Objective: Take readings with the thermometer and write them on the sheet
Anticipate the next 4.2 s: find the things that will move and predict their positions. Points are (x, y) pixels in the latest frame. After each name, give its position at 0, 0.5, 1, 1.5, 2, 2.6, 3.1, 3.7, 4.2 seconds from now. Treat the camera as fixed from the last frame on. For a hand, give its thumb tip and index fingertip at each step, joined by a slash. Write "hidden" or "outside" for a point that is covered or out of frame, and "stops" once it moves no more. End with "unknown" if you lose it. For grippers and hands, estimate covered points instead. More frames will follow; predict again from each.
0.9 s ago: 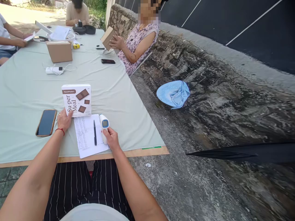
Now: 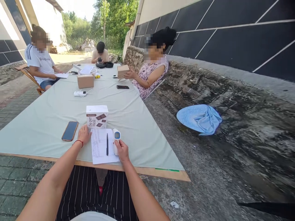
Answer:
white and blue infrared thermometer: (116, 139) (115, 140) (115, 142) (116, 142) (125, 143) (125, 147) stops
black pen: (107, 144) (107, 144) (107, 144) (107, 144) (107, 144) (108, 143) (113, 146) (114, 147) (113, 148)
left hand: (90, 133)/(88, 127) (98, 156)/(94, 144) (102, 161)/(97, 145) (103, 164)/(100, 148) (104, 164)/(102, 151) (104, 163)/(103, 154) (103, 160)/(103, 156) (105, 158)/(105, 151) (105, 157)/(105, 151)
right hand: (115, 141)/(115, 145) (113, 141)/(114, 145) (114, 142)/(115, 143) (116, 143)/(117, 146) (126, 147)/(128, 145) (110, 144)/(109, 137) (115, 138)/(111, 137) (109, 145)/(110, 144) (110, 144)/(110, 146)

